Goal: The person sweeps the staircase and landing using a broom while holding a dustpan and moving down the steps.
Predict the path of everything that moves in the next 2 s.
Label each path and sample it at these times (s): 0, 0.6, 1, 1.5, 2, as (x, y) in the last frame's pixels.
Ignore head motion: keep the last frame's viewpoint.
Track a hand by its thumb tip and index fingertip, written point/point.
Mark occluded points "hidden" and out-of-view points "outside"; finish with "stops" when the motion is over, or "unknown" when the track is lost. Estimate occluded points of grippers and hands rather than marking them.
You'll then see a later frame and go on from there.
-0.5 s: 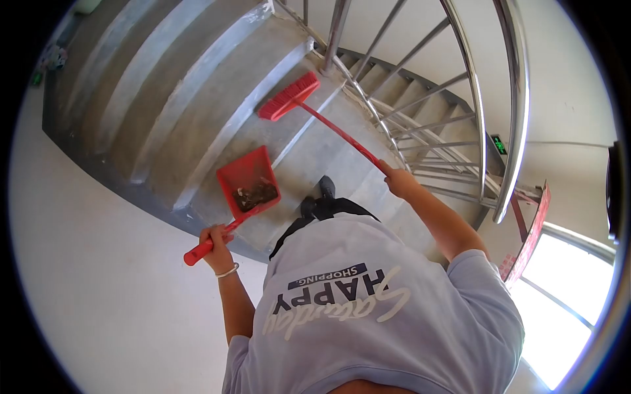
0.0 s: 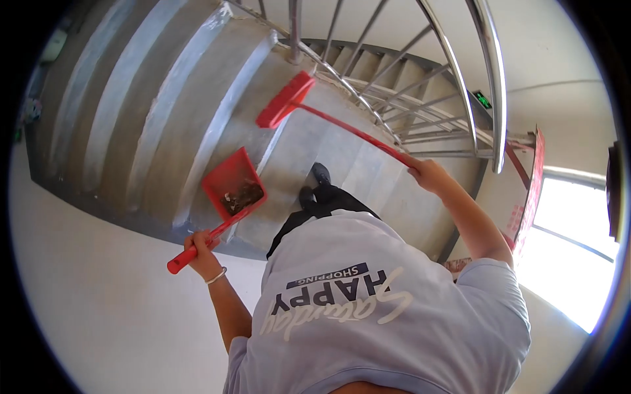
red broom: (312, 110) (364, 131) (394, 166) (378, 189) (434, 235)
red long-handled dustpan: (234, 189) (250, 195) (296, 179) (309, 196) (345, 209)
left hand: (198, 233)/(202, 236) (192, 235)/(197, 242) (199, 232)/(206, 237) (221, 243)/(224, 244) (256, 260)/(255, 262)
right hand: (412, 171)/(403, 156) (428, 205)/(426, 192) (419, 267)/(417, 264) (392, 251)/(389, 255) (421, 284)/(418, 286)

